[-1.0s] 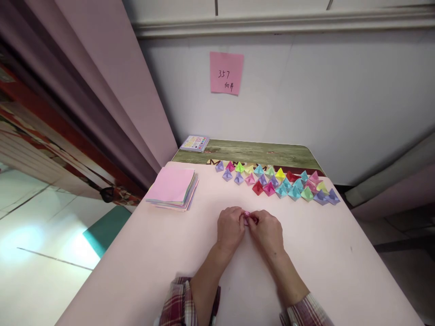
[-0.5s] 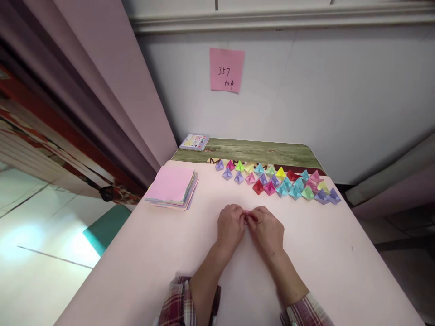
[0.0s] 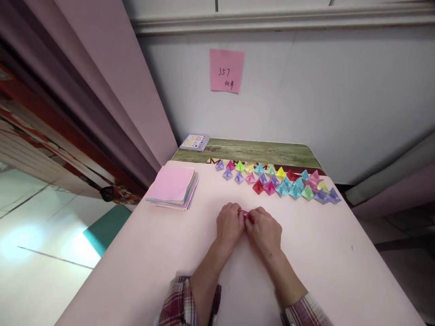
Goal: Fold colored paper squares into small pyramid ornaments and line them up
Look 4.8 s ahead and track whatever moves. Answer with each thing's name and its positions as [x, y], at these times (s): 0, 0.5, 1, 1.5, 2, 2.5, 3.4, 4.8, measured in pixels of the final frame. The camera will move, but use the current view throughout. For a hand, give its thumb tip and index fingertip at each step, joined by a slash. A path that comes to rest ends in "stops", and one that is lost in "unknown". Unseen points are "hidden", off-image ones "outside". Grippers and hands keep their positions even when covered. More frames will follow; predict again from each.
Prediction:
small pink origami pyramid: [246, 215] [247, 216] [247, 217] [248, 219] [247, 215] [247, 199] [245, 185] [245, 185]
left hand: [239, 212]/[241, 213] [239, 213]/[240, 216] [239, 215]/[241, 216] [240, 215]/[243, 218] [232, 205]/[233, 202] [232, 202]/[231, 201] [231, 202]/[232, 200] [180, 209]/[176, 199]
right hand: [248, 215]/[249, 222] [250, 217]/[249, 217] [251, 217]/[255, 223] [253, 217]/[256, 227] [258, 220]/[258, 218] [250, 206]/[248, 207] [267, 240]/[265, 249] [268, 265]/[265, 264]

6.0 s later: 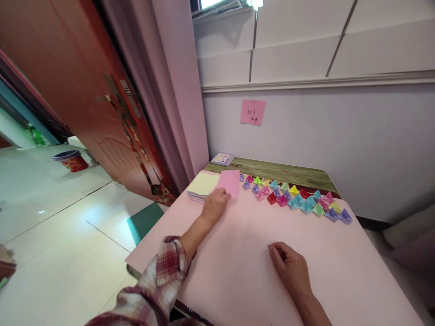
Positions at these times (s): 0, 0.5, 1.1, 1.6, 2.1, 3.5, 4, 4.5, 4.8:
pink paper square: [234, 202] [270, 231] [268, 232] [268, 231] [264, 231] [257, 206] [259, 209] [260, 205] [263, 206]
right hand: [272, 247]/[271, 249] [275, 246]/[284, 225] [280, 246]/[279, 238] [287, 242]/[294, 229] [272, 232]/[282, 227] [276, 215]/[276, 208] [272, 225]/[267, 215] [270, 216]/[272, 220] [271, 215]/[277, 215]

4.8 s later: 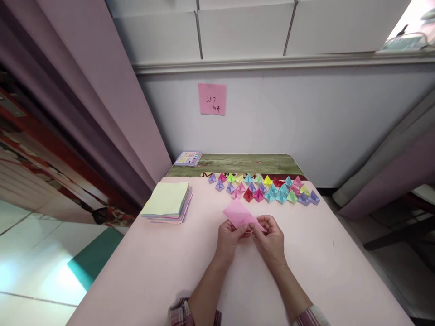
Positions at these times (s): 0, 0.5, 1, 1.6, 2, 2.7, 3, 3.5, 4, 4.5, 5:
pink paper square: [242, 216] [253, 227] [253, 227] [253, 224] [249, 226] [245, 226] [248, 228] [249, 227] [251, 231] [244, 239] [242, 235]
left hand: [248, 224]/[247, 222] [251, 231]/[249, 232] [249, 226]/[248, 229] [248, 226]/[248, 226] [247, 225]/[247, 226] [242, 221]/[242, 221] [243, 222]/[245, 222] [244, 222]/[245, 223] [246, 221]/[249, 224] [243, 222]/[247, 222] [241, 219]/[246, 217]
right hand: [252, 225]/[257, 221] [255, 225]/[255, 224] [260, 223]/[258, 217] [254, 228]/[257, 211] [254, 226]/[254, 219] [267, 219]/[255, 213] [255, 226]/[251, 219] [255, 224]/[251, 219] [255, 228]/[254, 231] [257, 231]/[244, 226] [251, 226]/[250, 227]

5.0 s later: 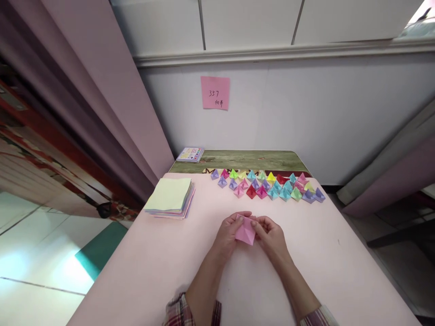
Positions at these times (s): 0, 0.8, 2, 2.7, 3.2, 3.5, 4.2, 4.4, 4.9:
pink paper square: [245, 232] [250, 222] [248, 223] [251, 229] [250, 228] [253, 227] [254, 219] [253, 220] [248, 219]
left hand: [244, 216]/[249, 213] [241, 217]/[246, 216] [244, 217]/[244, 220] [253, 226]/[248, 227] [252, 224]/[247, 217] [250, 222]/[250, 224] [249, 219]/[248, 221] [249, 220]/[247, 221] [250, 222]/[244, 213]
right hand: [254, 223]/[253, 224] [260, 224]/[255, 216] [251, 235]/[251, 221] [258, 222]/[257, 230] [255, 223]/[255, 219] [258, 222]/[257, 224] [260, 221]/[259, 220] [259, 221]/[259, 222] [255, 221]/[256, 214]

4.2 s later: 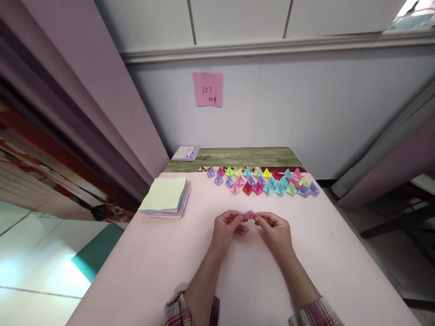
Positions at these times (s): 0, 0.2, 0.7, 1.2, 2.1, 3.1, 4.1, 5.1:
pink paper square: [249, 216] [248, 216] [244, 215] [247, 227] [245, 235] [249, 213] [247, 213] [248, 225]
left hand: [244, 216]/[243, 217] [244, 216]/[243, 218] [245, 218]/[240, 210] [245, 218]/[241, 219] [247, 220]/[243, 227] [250, 221]/[247, 230] [245, 220]/[241, 217] [246, 224]/[248, 223]
right hand: [255, 217]/[255, 216] [254, 217]/[254, 219] [250, 217]/[251, 210] [251, 219]/[252, 224] [248, 223]/[251, 230] [256, 215]/[256, 218] [254, 215]/[253, 217] [253, 222]/[252, 227]

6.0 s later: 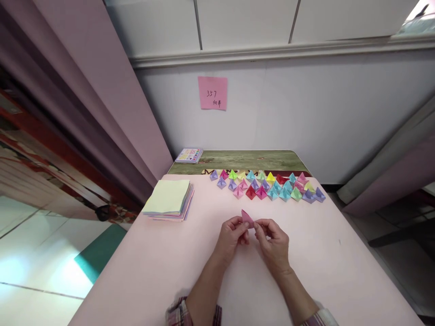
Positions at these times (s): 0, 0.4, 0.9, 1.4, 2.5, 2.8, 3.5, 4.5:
pink paper square: [247, 220] [251, 228] [253, 234] [250, 227] [248, 236] [250, 232] [252, 225] [250, 227]
left hand: [249, 223]/[250, 227] [251, 229]/[252, 235] [250, 229]/[250, 235] [253, 228]/[245, 216] [249, 224]/[245, 222] [249, 223]/[243, 222] [248, 226]/[249, 221] [243, 231]/[248, 232]
right hand: [256, 226]/[256, 226] [256, 226]/[253, 226] [257, 230]/[257, 234] [253, 226]/[256, 222] [249, 233]/[251, 236] [249, 229]/[252, 234] [259, 228]/[255, 222] [259, 233]/[253, 231]

